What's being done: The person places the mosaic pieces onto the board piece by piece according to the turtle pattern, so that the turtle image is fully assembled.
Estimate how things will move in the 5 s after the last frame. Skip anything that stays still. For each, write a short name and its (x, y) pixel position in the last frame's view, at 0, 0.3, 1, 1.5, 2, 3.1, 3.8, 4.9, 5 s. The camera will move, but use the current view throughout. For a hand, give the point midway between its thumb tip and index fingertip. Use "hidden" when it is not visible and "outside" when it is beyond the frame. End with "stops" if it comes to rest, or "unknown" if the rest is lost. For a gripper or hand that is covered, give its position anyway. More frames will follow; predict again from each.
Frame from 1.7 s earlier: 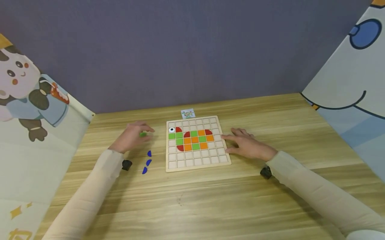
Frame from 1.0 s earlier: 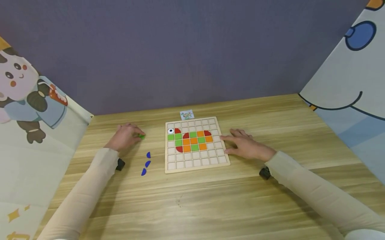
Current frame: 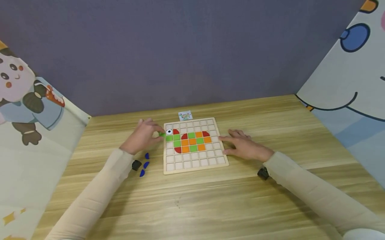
green square tile: (163, 135) (172, 135) (201, 141) (210, 146) stops
left hand: (165, 137) (176, 138) (205, 148) (212, 150) (213, 150) (191, 145) (154, 154) (150, 158) (150, 158)

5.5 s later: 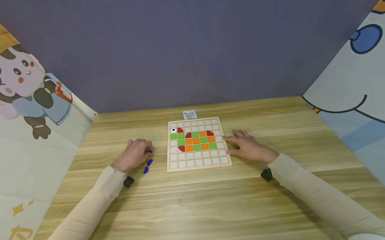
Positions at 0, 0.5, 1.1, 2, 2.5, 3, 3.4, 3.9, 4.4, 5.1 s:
blue semicircle tile: (149, 151) (169, 149) (192, 156) stops
blue semicircle tile: (146, 170) (146, 170) (146, 170) (146, 170) (146, 170) (147, 168) (147, 166) (149, 165) (150, 166) (167, 162)
left hand: (152, 154) (172, 152) (194, 158) (181, 157) (161, 160) (150, 168) (148, 169) (151, 169) (154, 168) (169, 166)

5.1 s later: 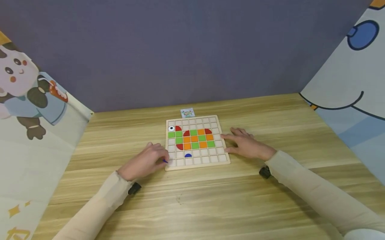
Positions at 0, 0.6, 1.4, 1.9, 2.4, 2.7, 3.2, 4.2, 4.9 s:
blue semicircle tile: (165, 161) (201, 152) (213, 152) stops
left hand: (168, 165) (205, 155) (215, 151) (214, 152) (213, 154) (215, 152) (215, 152) (180, 152) (153, 161)

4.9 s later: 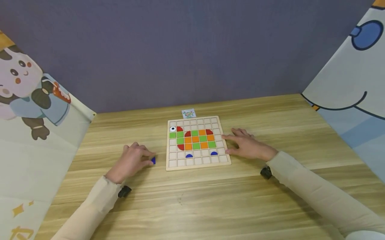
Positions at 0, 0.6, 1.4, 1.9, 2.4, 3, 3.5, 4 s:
blue semicircle tile: (153, 160) (154, 158) (158, 158) (165, 147) (183, 139) (215, 136) (220, 137) (221, 136)
left hand: (155, 161) (158, 161) (159, 160) (166, 150) (184, 141) (217, 139) (221, 138) (221, 137)

